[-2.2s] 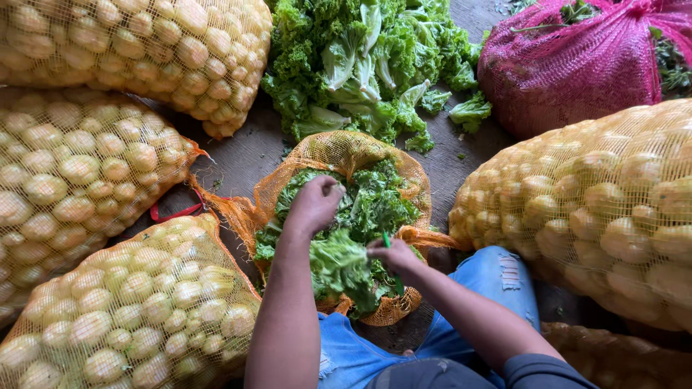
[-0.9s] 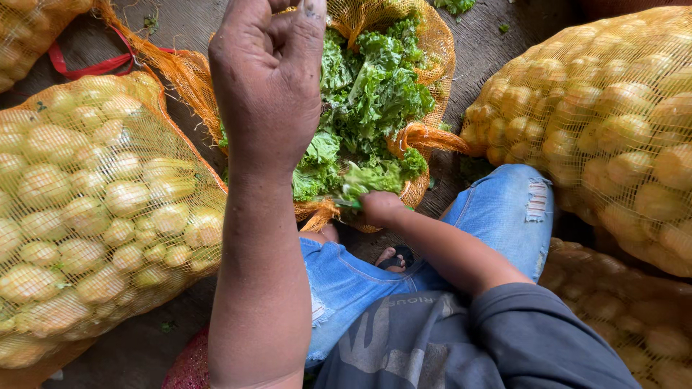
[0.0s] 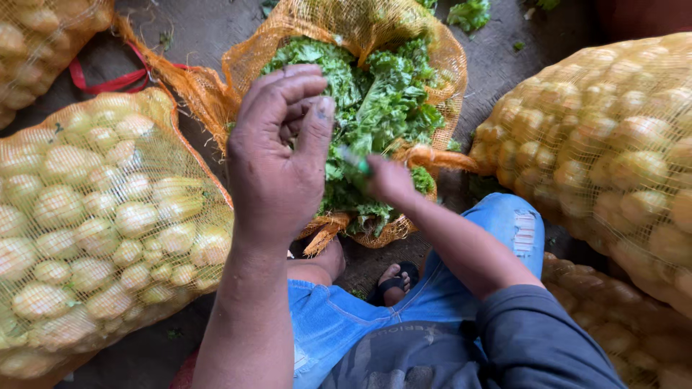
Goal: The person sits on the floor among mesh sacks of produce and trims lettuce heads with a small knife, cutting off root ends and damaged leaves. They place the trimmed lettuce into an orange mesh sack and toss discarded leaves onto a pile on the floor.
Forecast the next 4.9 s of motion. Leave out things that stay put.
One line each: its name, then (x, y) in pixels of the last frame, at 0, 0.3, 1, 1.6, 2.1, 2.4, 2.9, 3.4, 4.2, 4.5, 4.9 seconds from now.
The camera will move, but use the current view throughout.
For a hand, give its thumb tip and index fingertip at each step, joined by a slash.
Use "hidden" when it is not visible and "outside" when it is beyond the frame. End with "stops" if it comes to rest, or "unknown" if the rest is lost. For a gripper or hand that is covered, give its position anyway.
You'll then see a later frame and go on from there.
small green-handled knife: (355, 161) (353, 126) (360, 84) (435, 51) (398, 109) (364, 178) (341, 182) (337, 185) (347, 153) (358, 152) (362, 148)
lettuce bunch with brown root: (365, 135) (349, 143) (303, 142) (390, 185) (348, 172) (329, 171) (304, 162) (300, 158) (332, 151) stops
green lettuce head: hidden hidden hidden hidden hidden hidden (322, 194) (322, 194) (307, 184) (322, 191) (330, 184)
left hand: (327, 104)/(325, 93) (319, 110)/(317, 99) (300, 110)/(294, 92) (381, 135)/(372, 88) (348, 146)/(338, 117) (321, 180)/(311, 153) (319, 192)/(305, 167) (322, 192)/(305, 173) (314, 174)/(304, 153) (339, 189)/(333, 165) (351, 160)/(337, 148)
right hand: (365, 176)/(369, 171) (347, 148)/(354, 126) (348, 108)/(348, 105) (421, 90)/(409, 79) (392, 121)/(396, 104) (360, 190)/(362, 185) (347, 192)/(348, 189) (343, 194)/(347, 194) (331, 184)/(326, 153) (359, 166)/(360, 156) (347, 180)/(343, 146)

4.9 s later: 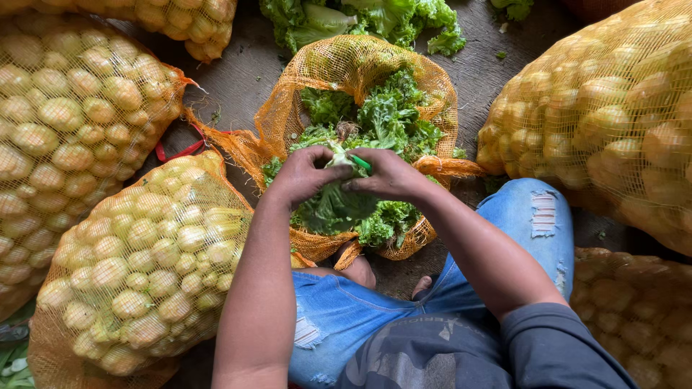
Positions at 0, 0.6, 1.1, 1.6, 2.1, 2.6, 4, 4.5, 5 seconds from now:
small green-handled knife: (357, 160) (386, 143) (403, 117) (385, 94) (367, 113) (377, 98) (381, 171) (367, 175) (361, 181)
lettuce bunch with brown root: (311, 140) (311, 140) (311, 140) hidden hidden hidden (313, 165) (311, 167) (310, 172)
green lettuce head: (335, 194) (374, 194) (381, 146) (349, 153) (352, 156) (327, 165) hidden hidden hidden
left hand: (349, 171)/(339, 165) (352, 173)/(346, 170) (360, 145)/(357, 131) (326, 135)/(327, 126) (335, 141)/(335, 134) (283, 141)/(298, 130) (359, 173)/(337, 160) (357, 187)/(342, 176) (353, 199)/(344, 191)
right hand: (348, 188)/(342, 162) (383, 181)/(378, 167) (390, 150)/(391, 123) (364, 119)/(366, 120) (357, 132)/(360, 135) (356, 124)/(364, 126) (381, 178)/(389, 174) (369, 180)/(380, 181) (371, 192)/(379, 198)

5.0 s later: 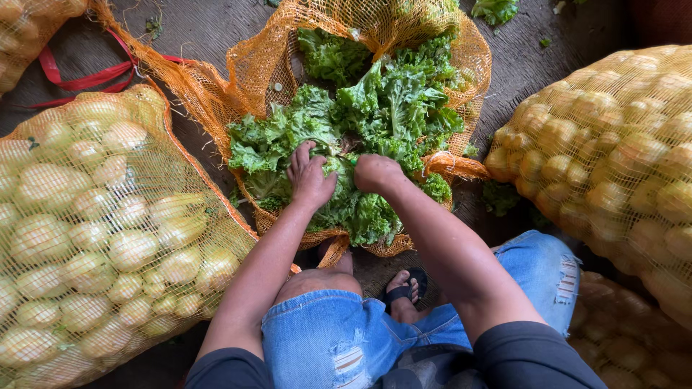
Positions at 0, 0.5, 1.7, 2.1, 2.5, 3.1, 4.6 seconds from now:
small green-handled knife: (353, 159) (367, 174) (371, 166) (352, 180) (354, 173) (430, 69) (439, 107)
green lettuce head: (339, 186) (342, 190) (341, 191) (342, 204) (350, 212) (379, 161) (408, 189)
left hand: (338, 176)/(327, 163) (348, 185)/(327, 166) (345, 211)/(325, 161) (345, 222)/(347, 185) (347, 211)/(344, 189) (361, 141)/(362, 110) (392, 170)/(396, 129)
right hand: (363, 175)/(369, 182) (364, 182)/(375, 184) (359, 193)/(359, 182) (357, 206)/(357, 194) (362, 193)/(364, 182) (399, 119)/(400, 108) (415, 163)/(419, 144)

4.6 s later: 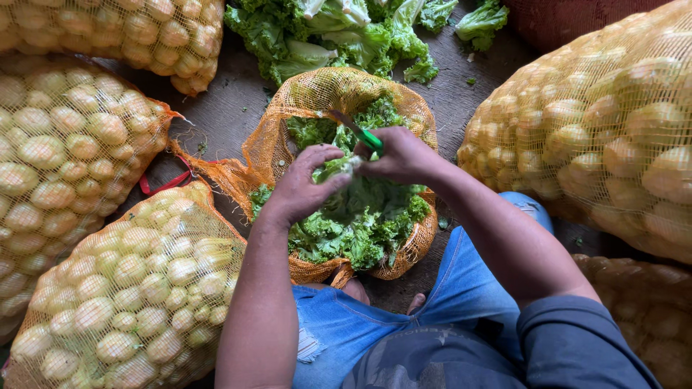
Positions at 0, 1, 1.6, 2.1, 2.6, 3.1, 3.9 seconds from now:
small green-handled knife: (361, 133) (355, 118) (331, 155) (330, 139) (305, 130) (308, 166) (364, 97)
green lettuce head: (362, 194) (344, 189) (347, 205) (344, 203) (336, 197) (332, 206) (323, 185)
left hand: (344, 182)/(343, 156) (322, 180)/(323, 161) (331, 188)/(334, 169) (313, 172)/(320, 154) (315, 165)/(330, 151) (327, 177)/(333, 159) (301, 171)/(304, 147)
right hand: (357, 173)/(360, 161) (365, 147)/(362, 136) (347, 177)/(342, 169) (340, 176)/(323, 153) (319, 162)/(328, 149) (333, 170)/(333, 160) (373, 131)/(368, 122)

